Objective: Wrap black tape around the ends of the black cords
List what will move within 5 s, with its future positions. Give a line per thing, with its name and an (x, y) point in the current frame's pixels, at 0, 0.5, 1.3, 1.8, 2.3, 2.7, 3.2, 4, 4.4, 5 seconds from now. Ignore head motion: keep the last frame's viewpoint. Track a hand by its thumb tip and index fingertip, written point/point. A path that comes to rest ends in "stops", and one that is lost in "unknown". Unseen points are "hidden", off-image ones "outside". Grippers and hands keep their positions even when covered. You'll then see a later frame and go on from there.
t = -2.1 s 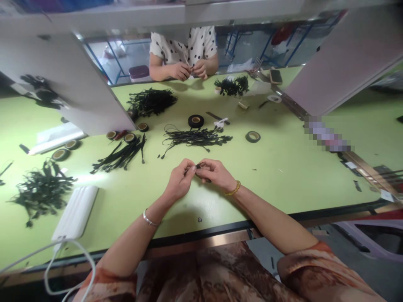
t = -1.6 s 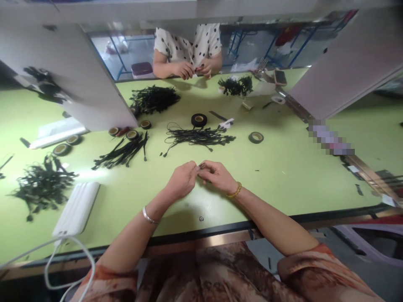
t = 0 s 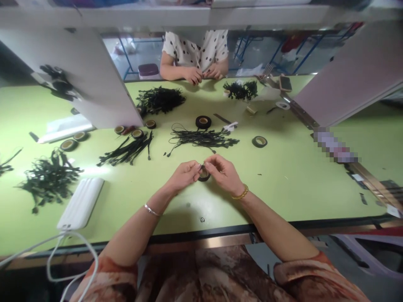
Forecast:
black cord: hidden hidden hidden hidden (221, 141) (207, 152) (193, 155) (198, 154) (200, 157) (194, 158)
left hand: (204, 163)/(199, 174) (201, 173)/(201, 176) (198, 169)/(195, 178) (165, 154)/(164, 146) (175, 154)/(173, 149) (196, 161)/(198, 157) (200, 164)/(199, 166) (194, 166)/(197, 156) (194, 166)/(197, 157) (197, 163)/(194, 162)
right hand: (206, 164)/(206, 165) (204, 163)/(210, 172) (209, 159)/(213, 169) (216, 148)/(214, 147) (226, 136)/(226, 139) (215, 142)/(217, 146) (200, 159)/(195, 160) (202, 160)/(208, 169) (204, 157)/(210, 167) (202, 166)/(201, 171)

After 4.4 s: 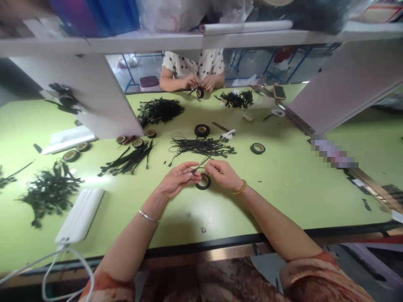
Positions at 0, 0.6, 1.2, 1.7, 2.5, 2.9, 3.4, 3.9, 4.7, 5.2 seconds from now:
black tape roll: (203, 181) (203, 181) (203, 181) (198, 172) (199, 170) (200, 169) (199, 166) (197, 167) (206, 182) (203, 183)
black cord: (200, 165) (194, 167) (193, 161) (184, 157) (199, 163) (202, 165) (203, 165) (202, 164) (209, 178) (206, 176)
black cord: hidden (200, 162) (220, 153) (236, 166) stops
left hand: (194, 175)/(197, 165) (197, 172)/(193, 170) (192, 169)/(196, 169) (185, 166)/(182, 166) (196, 168)/(193, 170) (198, 171)/(194, 170) (196, 172)/(197, 170) (192, 170)/(192, 170) (201, 180)/(204, 183) (200, 181)/(204, 184)
right hand: (203, 166)/(210, 175) (202, 175)/(201, 179) (218, 156)/(217, 152) (200, 177)/(202, 179) (197, 171)/(205, 177) (197, 171)/(205, 177) (197, 171)/(200, 173) (210, 160)/(201, 161) (237, 151)/(212, 167) (204, 178)/(200, 175)

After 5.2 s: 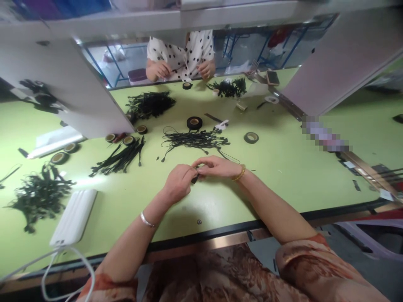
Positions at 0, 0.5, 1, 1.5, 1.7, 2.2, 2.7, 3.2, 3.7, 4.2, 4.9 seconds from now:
black tape roll: (195, 177) (197, 163) (194, 161) (194, 164) (196, 166) (193, 170) (194, 168) (194, 166) (200, 166) (195, 170) (198, 180)
black cord: (198, 169) (200, 173) (189, 172) (189, 157) (191, 162) (192, 160) (196, 162) (204, 170) (204, 174) (189, 162) (200, 175)
left hand: (192, 175)/(196, 177) (193, 174)/(194, 177) (190, 169)/(188, 174) (185, 163)/(183, 169) (186, 165)/(185, 169) (187, 165)/(183, 172) (189, 168)/(187, 172) (196, 177)/(191, 182) (194, 177)/(191, 179) (186, 166)/(184, 171) (197, 178)/(192, 183)
right hand: (196, 171)/(192, 169) (197, 158)/(206, 153) (195, 164)/(204, 155) (196, 171)/(200, 163) (196, 172)/(201, 165) (198, 178)/(199, 174) (199, 156)/(198, 159) (191, 167)/(193, 160) (206, 166)/(203, 156) (203, 177)/(198, 170) (195, 171)/(200, 172)

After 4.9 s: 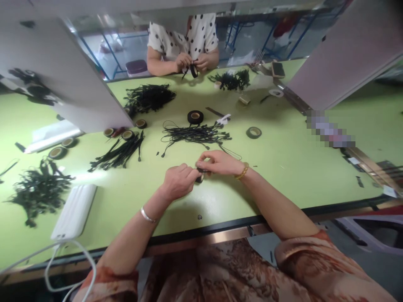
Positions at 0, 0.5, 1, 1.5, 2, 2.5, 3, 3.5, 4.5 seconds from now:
black tape roll: (199, 176) (198, 159) (194, 162) (195, 163) (194, 165) (197, 163) (200, 159) (200, 165) (194, 169)
black cord: (201, 170) (203, 170) (192, 152) (192, 153) (193, 155) (206, 168) (193, 168) (189, 164) (194, 165)
left hand: (198, 174)/(193, 179) (199, 173)/(195, 174) (188, 158)/(185, 165) (188, 158)/(185, 164) (188, 162)/(187, 169) (198, 177)/(196, 180) (193, 168)/(191, 174) (193, 161)/(189, 167) (192, 168)/(190, 171)
right hand: (196, 167)/(201, 168) (196, 161)/(203, 150) (200, 172)/(201, 159) (206, 171)/(200, 162) (199, 157)/(199, 156) (209, 143)/(199, 151) (200, 160)/(207, 150) (205, 174)/(204, 164) (201, 157)/(200, 155)

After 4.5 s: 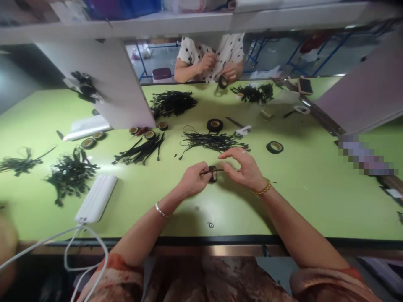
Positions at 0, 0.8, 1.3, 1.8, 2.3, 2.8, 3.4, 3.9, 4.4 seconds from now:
black tape roll: (213, 174) (219, 165) (221, 166) (212, 168) (218, 186) (219, 166) (214, 164) (219, 171) (219, 166)
black cord: (212, 171) (217, 176) (205, 167) (210, 171) (215, 175) (221, 175) (207, 157) (216, 163) (215, 167)
left hand: (210, 173)/(207, 176) (213, 180)/(210, 184) (207, 162)/(202, 170) unknown
right hand: (221, 164)/(221, 162) (215, 165)/(226, 156) (219, 176)/(226, 162) (217, 169)/(221, 167) (213, 176)/(213, 175) (218, 167)/(226, 159) (218, 174)/(219, 166) (215, 164)/(216, 165) (225, 154)/(226, 159)

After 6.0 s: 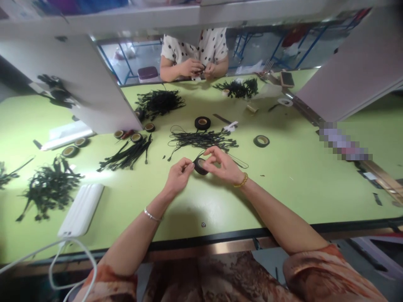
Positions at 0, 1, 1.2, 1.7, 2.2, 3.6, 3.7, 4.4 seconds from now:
black tape roll: (201, 166) (205, 162) (201, 163) (200, 168) (203, 168) (197, 167) (198, 167) (203, 178)
black cord: (195, 160) (199, 171) (190, 169) (194, 162) (205, 173) (199, 167) (200, 167) (204, 173)
left hand: (195, 165)/(192, 170) (198, 171)/(195, 179) (195, 164)/(190, 172) (193, 164)/(192, 170) (202, 178)/(202, 182) (195, 169)/(195, 169) (196, 170)/(195, 172) (202, 176)/(196, 181)
right hand: (202, 166)/(203, 157) (208, 162)/(216, 156) (205, 168)/(212, 161) (202, 157)/(202, 160) (201, 165)/(205, 156) (203, 165)/(202, 164) (203, 167)/(203, 168) (198, 168)/(201, 164)

